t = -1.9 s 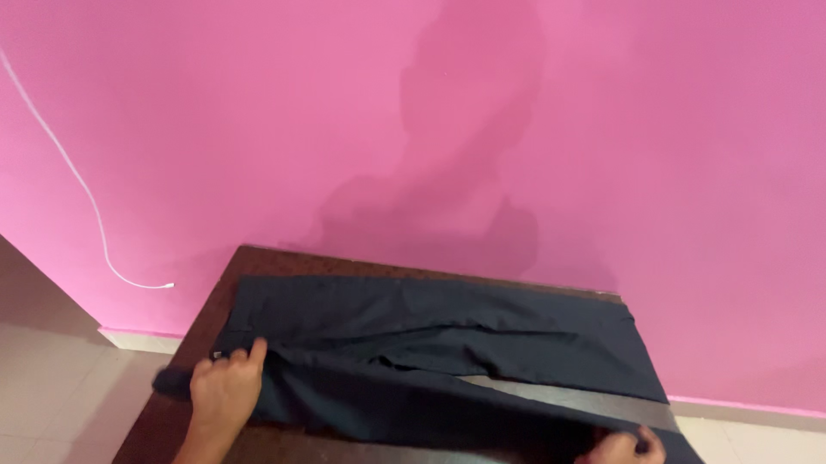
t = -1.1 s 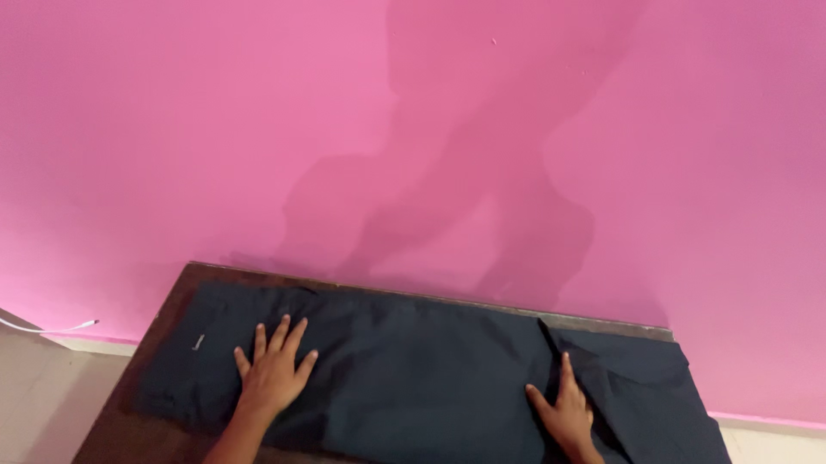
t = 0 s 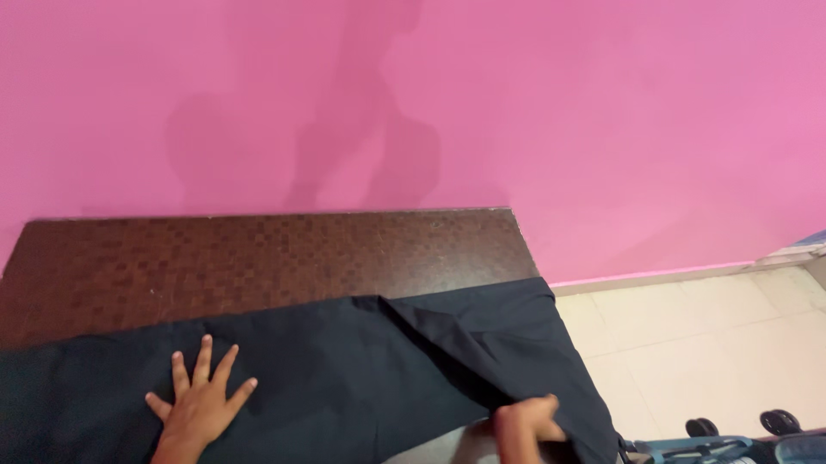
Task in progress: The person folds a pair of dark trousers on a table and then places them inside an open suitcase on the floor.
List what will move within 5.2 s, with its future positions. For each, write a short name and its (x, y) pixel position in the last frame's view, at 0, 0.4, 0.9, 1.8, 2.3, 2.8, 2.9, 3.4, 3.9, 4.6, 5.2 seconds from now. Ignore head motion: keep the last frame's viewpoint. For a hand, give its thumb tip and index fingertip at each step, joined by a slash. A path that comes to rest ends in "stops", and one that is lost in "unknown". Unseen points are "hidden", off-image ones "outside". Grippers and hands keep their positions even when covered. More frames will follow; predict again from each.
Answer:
dark trousers: (310, 383) (326, 378) (319, 386) (314, 387) (300, 399) (289, 393) (289, 393) (283, 377) (287, 384) (300, 385) (330, 373)
left hand: (254, 383)/(232, 350) (258, 396)/(235, 356) (259, 402)/(236, 361) (255, 400)/(234, 358) (250, 397)/(229, 355) (249, 403)/(231, 360) (248, 401)/(233, 360) (231, 398)/(220, 366) (227, 407)/(216, 372) (209, 416)/(189, 379) (73, 414)/(10, 432)
right hand: (557, 397)/(558, 419) (594, 279)/(604, 278) (551, 358)/(562, 381) (567, 382)/(607, 402) (531, 380)/(554, 369) (476, 358)/(490, 329) (482, 346)/(496, 321) (519, 357)/(541, 372) (525, 366)/(553, 369) (413, 353)/(437, 323) (348, 395)/(341, 350)

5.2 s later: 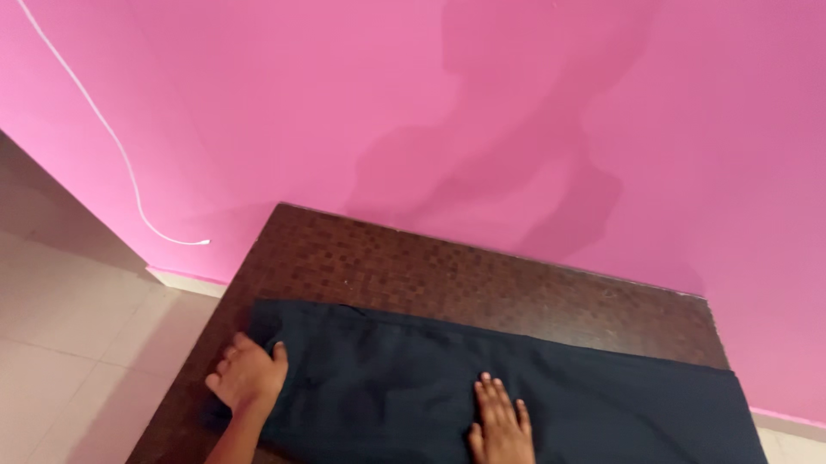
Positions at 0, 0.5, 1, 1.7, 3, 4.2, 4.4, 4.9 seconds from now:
dark trousers: (471, 400) (471, 397) (478, 399) (483, 402) (481, 394) (559, 432) (565, 430) (563, 425)
left hand: (280, 346)/(242, 342) (284, 371)/(259, 339) (266, 400)/(257, 356) (252, 384)/(231, 374) (295, 371)/(254, 377) (471, 412)/(464, 391) (438, 403)/(426, 356) (442, 433)/(430, 374)
right hand: (476, 428)/(481, 380) (492, 427)/(496, 379) (494, 423)/(499, 380) (495, 421)/(501, 380) (314, 434)/(335, 388) (461, 369)/(459, 369) (470, 364)/(478, 362) (436, 398)/(458, 361)

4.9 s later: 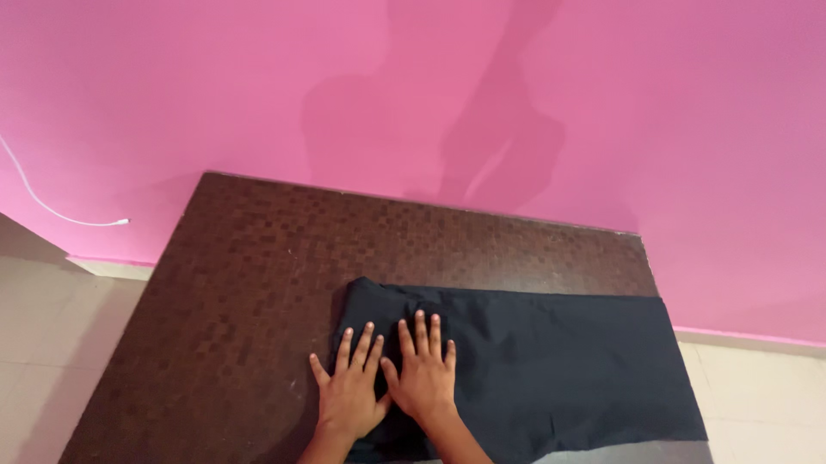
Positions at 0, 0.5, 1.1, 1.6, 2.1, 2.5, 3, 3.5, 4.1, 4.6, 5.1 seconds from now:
dark trousers: (510, 369) (511, 368) (514, 368) (511, 366) (473, 352) (472, 330) (476, 332) (489, 345) stops
left hand: (393, 394)/(377, 338) (393, 383)/(381, 325) (365, 357)/(354, 320) (362, 358)/(334, 344) (304, 339)/(291, 335) (303, 320)/(292, 307) (343, 359)/(315, 319) (346, 367)/(324, 323) (411, 403)/(404, 383) (389, 413)/(399, 405) (382, 384)/(353, 314)
right hand: (384, 362)/(405, 322) (392, 367)/(412, 327) (405, 387)/(424, 341) (397, 386)/(428, 336) (339, 319)/(351, 318) (385, 260)/(338, 262) (391, 276)/(412, 263) (387, 297)/(377, 291) (399, 301)/(386, 299) (400, 304)/(387, 299) (378, 331)/(383, 302)

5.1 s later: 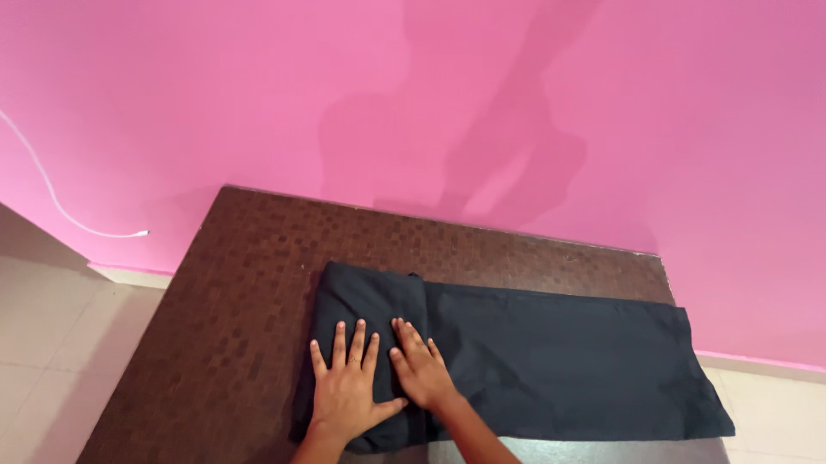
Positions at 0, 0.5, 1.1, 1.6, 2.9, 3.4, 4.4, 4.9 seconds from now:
dark trousers: (503, 361) (499, 352) (494, 359) (498, 359) (463, 370) (446, 371) (429, 360) (433, 363)
left hand: (399, 401)/(373, 331) (400, 411)/(373, 334) (403, 409)/(371, 337) (397, 412)/(371, 338) (328, 356)/(297, 319) (335, 346)/(337, 344) (384, 429)/(384, 436) (383, 425)/(376, 415)
right hand: (395, 349)/(399, 320) (355, 334)/(361, 300) (378, 323)/(393, 286) (387, 351)/(403, 316) (355, 347)/(355, 345) (420, 318)/(398, 334) (402, 370)/(413, 381) (406, 364)/(416, 375)

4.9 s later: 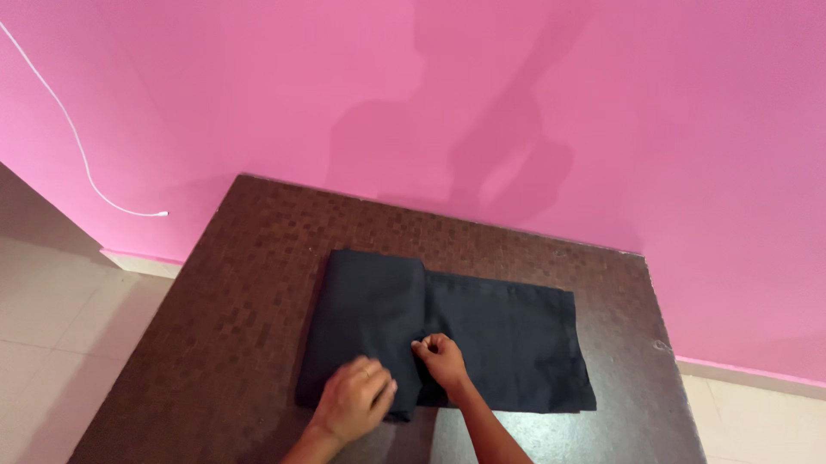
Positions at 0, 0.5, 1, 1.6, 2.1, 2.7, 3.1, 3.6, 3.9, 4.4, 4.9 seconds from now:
dark trousers: (441, 339) (445, 342) (449, 332) (450, 339) (446, 338) (447, 344) (414, 335) (434, 338) (440, 338) stops
left hand: (395, 390)/(387, 382) (394, 383)/(373, 327) (396, 382)/(370, 326) (399, 385)/(375, 325) (395, 386)/(375, 323) (345, 335)/(322, 333) (346, 324)/(334, 313) (402, 326)/(381, 305) (426, 350)/(407, 314) (425, 349)/(409, 309) (421, 347)/(373, 307)
right hand: (415, 342)/(424, 352) (369, 348)/(384, 317) (385, 298)/(415, 265) (395, 334)/(421, 304) (404, 365)/(426, 334) (403, 365)/(423, 336) (385, 315)/(376, 322) (469, 305)/(437, 308) (443, 322)/(461, 300) (424, 343)/(436, 317) (427, 395)/(445, 359)

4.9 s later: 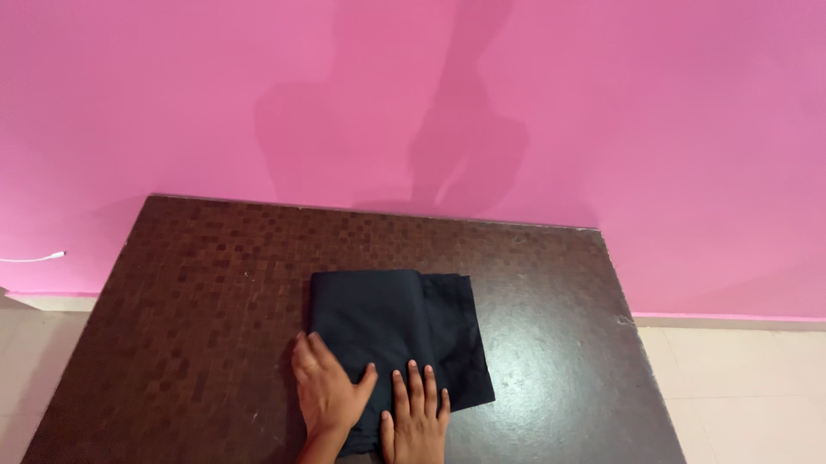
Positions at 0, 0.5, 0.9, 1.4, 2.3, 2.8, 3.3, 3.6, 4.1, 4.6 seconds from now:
dark trousers: (394, 351) (376, 345) (362, 362) (377, 368) (362, 382) (358, 380) (350, 396) (351, 403) (412, 443) outside
left hand: (372, 365)/(314, 330) (344, 352)/(317, 350) (388, 342)/(364, 336) (382, 386)/(340, 349) (349, 390)/(328, 344) (337, 374)/(267, 346) (324, 369)/(240, 366) (311, 394)/(270, 410) (375, 438)/(345, 432) (561, 448)/(547, 435)
right hand: (386, 413)/(400, 372) (366, 389)/(377, 362) (420, 350)/(367, 355) (391, 374)/(395, 339) (385, 372)/(392, 329) (384, 372)/(397, 329) (389, 371)/(416, 367) (390, 368)/(411, 360) (462, 459)/(458, 433) outside

